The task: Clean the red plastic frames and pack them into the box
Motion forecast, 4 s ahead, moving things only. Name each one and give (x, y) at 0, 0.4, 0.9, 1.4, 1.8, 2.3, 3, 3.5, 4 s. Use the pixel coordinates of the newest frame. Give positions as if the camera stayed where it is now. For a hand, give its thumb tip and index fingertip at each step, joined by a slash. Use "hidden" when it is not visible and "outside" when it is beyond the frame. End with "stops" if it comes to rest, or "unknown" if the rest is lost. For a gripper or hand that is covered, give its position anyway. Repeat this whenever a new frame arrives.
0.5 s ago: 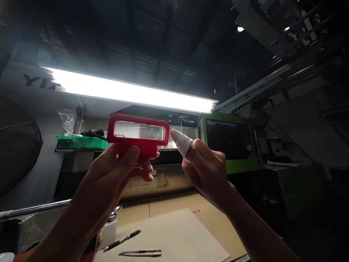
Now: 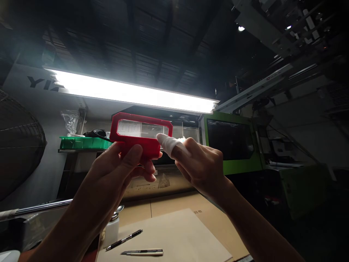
red plastic frame with clear window: (141, 135) (139, 135) (145, 136) (144, 137) (144, 139) (144, 139) (142, 139) (143, 142) (143, 143)
white wiping cloth: (171, 145) (187, 142) (183, 156) (176, 165) (175, 165) (177, 161) stops
right hand: (180, 150)/(161, 139) (184, 146)/(175, 136) (176, 150)/(162, 136) (172, 152)/(175, 162) (173, 153)/(172, 156) (173, 152)/(164, 147) (175, 152)/(173, 155) (171, 152)/(165, 151) (174, 153)/(170, 153)

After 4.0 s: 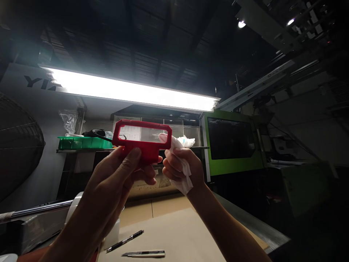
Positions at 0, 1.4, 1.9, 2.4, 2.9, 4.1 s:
red plastic frame with clear window: (142, 140) (142, 144) (142, 144) (138, 158) hidden outside
white wiping cloth: (181, 162) (178, 166) (177, 170) (184, 169) (117, 250) outside
roll of clear protective film: (76, 209) (76, 209) (76, 209) (76, 209) (76, 209) (50, 221)
left hand: (146, 149)/(152, 153) (144, 154)/(151, 159) (146, 154)/(152, 158) (139, 169)/(143, 169) unknown
right hand: (175, 151)/(171, 151) (175, 156)/(160, 146) (174, 158)/(171, 163) (186, 153)/(182, 166) (102, 253)/(101, 241) outside

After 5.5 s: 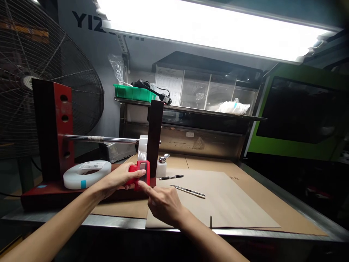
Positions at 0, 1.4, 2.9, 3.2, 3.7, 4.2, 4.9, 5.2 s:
red plastic frame with clear window: (140, 175) (137, 178) (145, 195) (150, 199) (131, 182) (127, 172) (134, 173) (139, 173)
white wiping cloth: hidden hidden (176, 176) (173, 182) (148, 192) (156, 164) (155, 174) (157, 184)
slim metal utility knife: (188, 191) (153, 159) hidden (192, 184) stops
left hand: (149, 170)/(144, 174) (142, 162)/(143, 168) (148, 175)/(145, 188) (151, 187)/(144, 197) (127, 170)/(126, 171) (121, 162)/(120, 163) (130, 160)/(128, 165) (139, 160)/(133, 165)
right hand: (154, 197)/(140, 182) (155, 158)/(155, 162) (165, 175)/(164, 180) (157, 189)/(157, 192) (139, 192)/(138, 194) (144, 162)/(147, 166) (144, 173)/(147, 175) (144, 185)/(147, 188)

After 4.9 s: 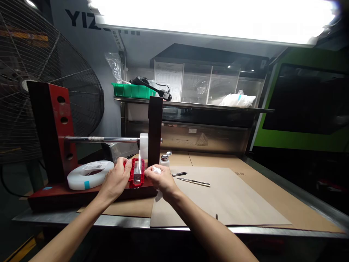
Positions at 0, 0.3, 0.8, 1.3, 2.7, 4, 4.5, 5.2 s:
red plastic frame with clear window: (136, 172) (140, 173) (140, 173) (139, 174) (136, 176) (130, 183) (143, 186) (145, 206)
white wiping cloth: (156, 173) (159, 183) (159, 184) (154, 185) (194, 172) hidden (182, 184) (179, 195)
slim metal utility knife: (194, 182) (194, 182) (194, 182) (194, 182) (182, 169) (171, 172) (201, 188) (201, 188)
left hand: (131, 159)/(130, 164) (140, 159)/(134, 165) (144, 164)/(134, 164) (144, 165)/(134, 164) (143, 165)/(133, 170) (139, 169)/(126, 177) (146, 167)/(146, 174) (139, 176)/(143, 187)
right hand: (145, 172)/(148, 175) (145, 185)/(149, 187) (147, 186)/(150, 189) (148, 189)/(143, 181) (187, 174)/(186, 172) (180, 173)/(176, 174) (179, 181)/(169, 174) (167, 198)/(157, 178)

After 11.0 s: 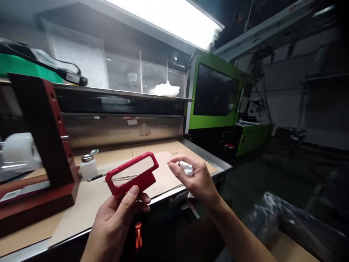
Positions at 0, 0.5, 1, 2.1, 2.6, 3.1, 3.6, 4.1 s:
red plastic frame with clear window: (133, 176) (85, 154) (86, 151) (63, 147) (64, 122) (65, 85) (66, 27) hidden
white wiping cloth: (187, 169) (152, 136) (139, 142) (134, 150) (130, 139) (133, 141) (125, 130) (119, 98)
left hand: (138, 186)/(143, 187) (92, 170)/(105, 167) (86, 165)/(103, 159) (72, 160)/(86, 155) unknown
right hand: (170, 167)/(168, 168) (123, 133)/(129, 135) (116, 139)/(117, 141) (100, 148)/(97, 146) (82, 130)/(99, 140) (107, 124)/(115, 136) (110, 78)/(126, 105) (90, 26)/(117, 66)

